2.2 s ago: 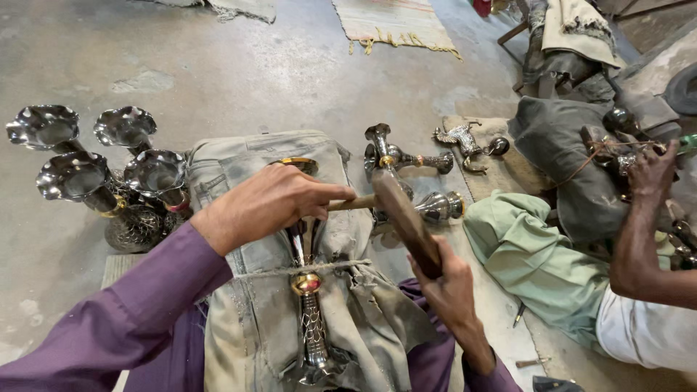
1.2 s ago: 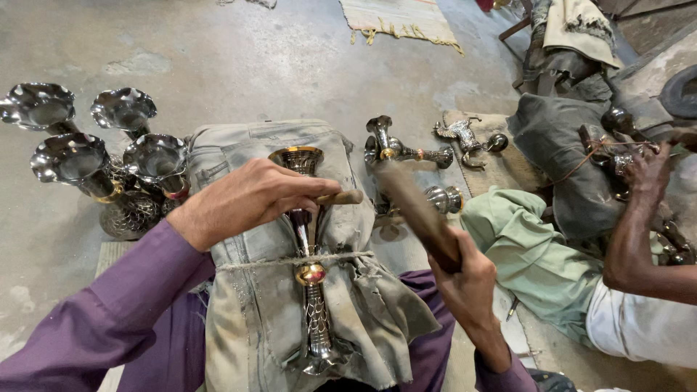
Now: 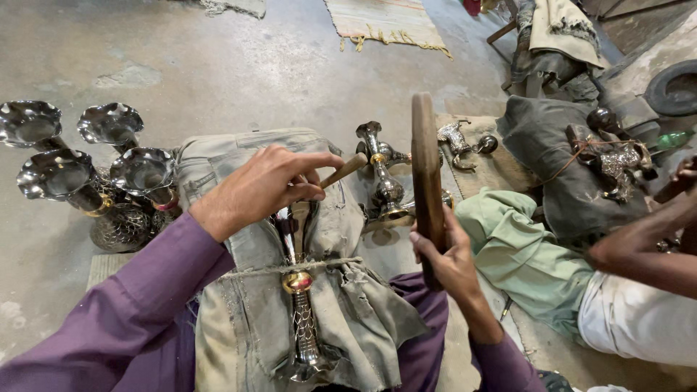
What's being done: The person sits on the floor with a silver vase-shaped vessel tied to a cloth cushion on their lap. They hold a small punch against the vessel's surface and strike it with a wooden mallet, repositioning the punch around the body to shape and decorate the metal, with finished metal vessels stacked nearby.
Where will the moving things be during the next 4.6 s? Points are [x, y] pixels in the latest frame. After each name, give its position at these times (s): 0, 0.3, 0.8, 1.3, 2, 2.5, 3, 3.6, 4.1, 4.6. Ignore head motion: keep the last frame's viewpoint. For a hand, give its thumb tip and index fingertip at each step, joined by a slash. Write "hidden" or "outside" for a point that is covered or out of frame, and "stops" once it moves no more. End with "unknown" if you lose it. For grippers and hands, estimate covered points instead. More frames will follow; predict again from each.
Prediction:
wooden stick mallet: [428, 191] [408, 182] [393, 151] [375, 130] [290, 96] [314, 96] [388, 176] [431, 188] [419, 129] [351, 81]
small metal punch: [337, 175] [337, 177] [306, 164] [283, 176] [254, 179] [268, 174] [315, 173] [329, 186] [303, 174] [271, 170]
left hand: [324, 197]/[343, 165] [324, 198]/[344, 165] [304, 183]/[308, 151] [290, 187]/[278, 158] [276, 191]/[245, 166] [285, 188]/[261, 159] [305, 193]/[321, 155] [312, 206]/[333, 176] [298, 194]/[306, 155] [280, 187]/[265, 154]
right hand: [414, 238]/[423, 208] [437, 221]/[448, 179] [440, 184]/[426, 130] [403, 128]/[352, 88] [357, 119]/[311, 74] [387, 123]/[346, 81] [420, 207]/[405, 160] [429, 214]/[447, 178] [425, 193]/[421, 140] [406, 138]/[372, 84]

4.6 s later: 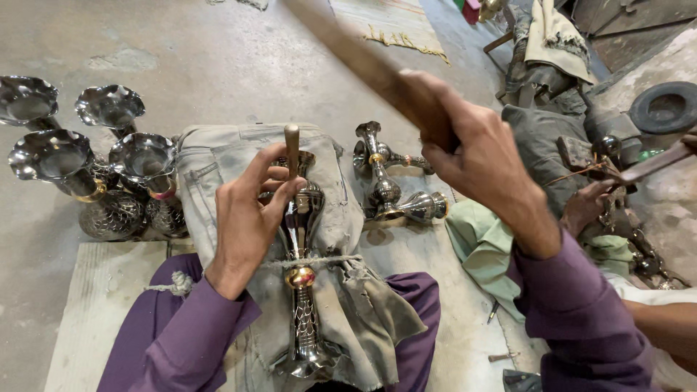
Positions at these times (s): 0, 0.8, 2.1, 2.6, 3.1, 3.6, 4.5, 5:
wooden stick mallet: [381, 76] [355, 103] [400, 171] [411, 173] [404, 120] [357, 96] [333, 93] [381, 106]
small metal punch: [293, 161] [259, 167] [331, 177] [329, 182] [300, 163] [267, 160] [240, 174] [260, 163]
left hand: [301, 178]/[288, 144] [281, 184]/[253, 155] [316, 198]/[341, 164] [312, 201]/[336, 175] [296, 184]/[303, 145] [280, 183]/[263, 150] [262, 186]/[230, 158] [273, 184]/[255, 152]
right hand: [430, 137]/[404, 81] [385, 97]/[336, 57] [440, 212]/[433, 164] [430, 200]/[445, 164] [438, 165]/[437, 111] [398, 99]/[340, 56] [348, 85]/[275, 49] [397, 105]/[345, 62]

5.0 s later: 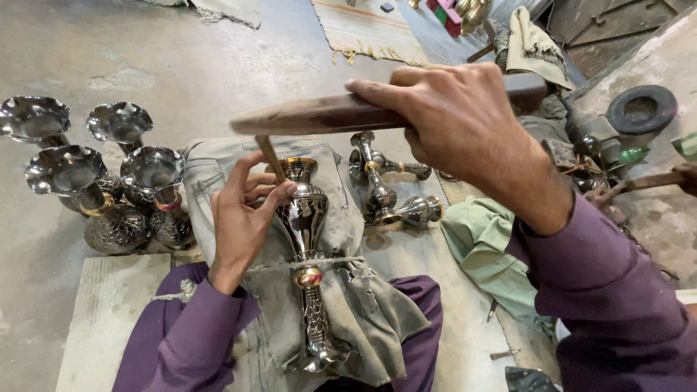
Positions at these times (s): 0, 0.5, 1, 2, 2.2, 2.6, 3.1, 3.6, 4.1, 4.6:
wooden stick mallet: [387, 108] [419, 121] [400, 146] [333, 114] [460, 175] [441, 184] [426, 193] [391, 173] [359, 158] [375, 140]
small metal punch: [274, 164] [319, 177] [284, 165] [273, 174] [313, 179] [346, 195] [337, 200] [325, 190] [301, 188] [312, 189]
left hand: [287, 184]/[269, 155] [305, 196]/[324, 162] [290, 184]/[285, 148] [287, 191]/[273, 163] [310, 195]/[317, 164] [329, 212]/[355, 187] [317, 208]/[345, 187] [315, 207]/[328, 174] [298, 200]/[294, 169] [308, 206]/[316, 173]
right hand: [401, 107]/[355, 71] [436, 179]/[435, 125] [434, 188]/[427, 137] [394, 164]/[387, 126] [390, 224]/[409, 196] [401, 239]/[409, 228] [433, 245]/[442, 202] [435, 221]/[429, 171] [419, 177]/[394, 129] [408, 196]/[409, 142]

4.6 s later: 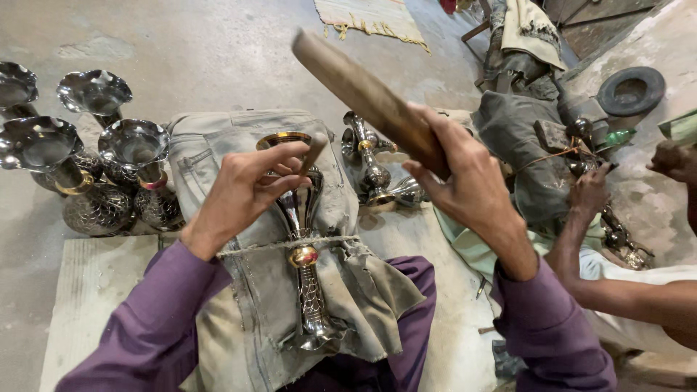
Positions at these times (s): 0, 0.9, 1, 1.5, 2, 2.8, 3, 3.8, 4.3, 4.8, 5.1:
wooden stick mallet: [376, 107] [439, 208] [419, 213] [397, 219] [380, 188] [402, 163] [391, 175] [418, 199] [399, 187] [392, 174] [391, 122]
small metal punch: [308, 161] [334, 191] [332, 195] [330, 201] [308, 160] [311, 173] [317, 181] [313, 171] [322, 174] [313, 175] [284, 154]
left hand: [304, 179]/[312, 143] [312, 201]/[337, 184] [310, 200]/[337, 185] [299, 193]/[335, 185] [297, 181]/[309, 141] [297, 190]/[315, 164] [298, 193]/[322, 171] [298, 185]/[317, 163] [301, 189]/[327, 165] [294, 188]/[317, 164] [282, 174]/[284, 139]
right hand: [409, 168]/[413, 109] [420, 220]/[435, 205] [419, 226]/[428, 211] [417, 233]/[425, 213] [407, 226]/[403, 180] [422, 199]/[439, 153] [425, 209]/[433, 170] [420, 231]/[435, 194] [420, 227]/[419, 182] [434, 206]/[433, 168] [431, 162]/[407, 126]

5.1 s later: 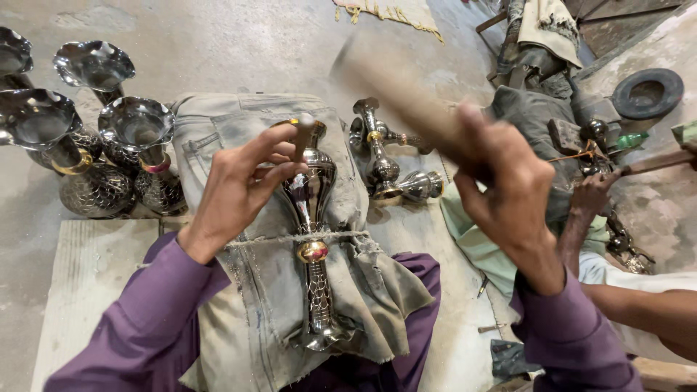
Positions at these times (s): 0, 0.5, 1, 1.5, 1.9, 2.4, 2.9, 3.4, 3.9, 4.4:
wooden stick mallet: [419, 114] [390, 123] [330, 338] [342, 344] [466, 278] [450, 209] [473, 220] [414, 215] [424, 226] [432, 200]
small metal punch: [301, 144] [268, 153] [279, 266] [274, 263] [286, 189] [386, 172] [389, 195] [386, 200] [386, 206] [373, 177]
left hand: [297, 165]/[302, 128] [281, 163]/[264, 131] [291, 278]/[278, 256] [297, 283]/[275, 256] [292, 209]/[282, 173] [369, 186]/[392, 162] [370, 201]/[394, 184] [367, 202]/[395, 188] [365, 200]/[395, 194] [356, 191]/[381, 170]
right hand: [459, 160]/[439, 120] [441, 148]/[417, 96] [369, 335]/[362, 312] [378, 343]/[361, 317] [417, 304]/[437, 287] [427, 253]/[427, 242] [428, 226]/[439, 224] [416, 224]/[427, 215] [413, 223]/[428, 215] [423, 219]/[436, 215]

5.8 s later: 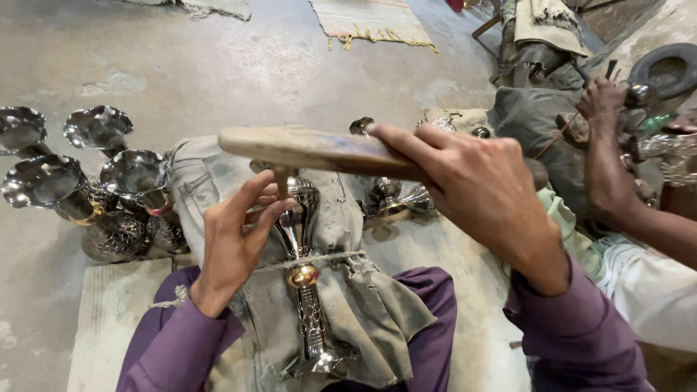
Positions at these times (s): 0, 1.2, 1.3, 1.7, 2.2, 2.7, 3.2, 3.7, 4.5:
wooden stick mallet: [376, 158] [381, 200] [387, 182] [412, 179] [395, 198] [390, 205] [385, 229] [394, 209] [382, 148]
small metal punch: [283, 191] [336, 187] [338, 187] [342, 193] [337, 198] [332, 207] [323, 219] [332, 220] [285, 201]
left hand: [280, 200]/[276, 165] [324, 206]/[339, 171] [325, 207]/[342, 172] [325, 210]/[345, 179] [319, 211]/[341, 185] [315, 217]/[337, 195] [310, 223]/[340, 209] [305, 227]/[325, 214] [278, 213]/[279, 183]
right hand: [414, 165]/[387, 131] [415, 223]/[409, 197] [419, 218]/[420, 191] [423, 220]/[432, 192] [423, 224]/[426, 200] [418, 227]/[420, 210] [415, 235]/[417, 224] [422, 224]/[425, 209] [426, 189]/[422, 134]

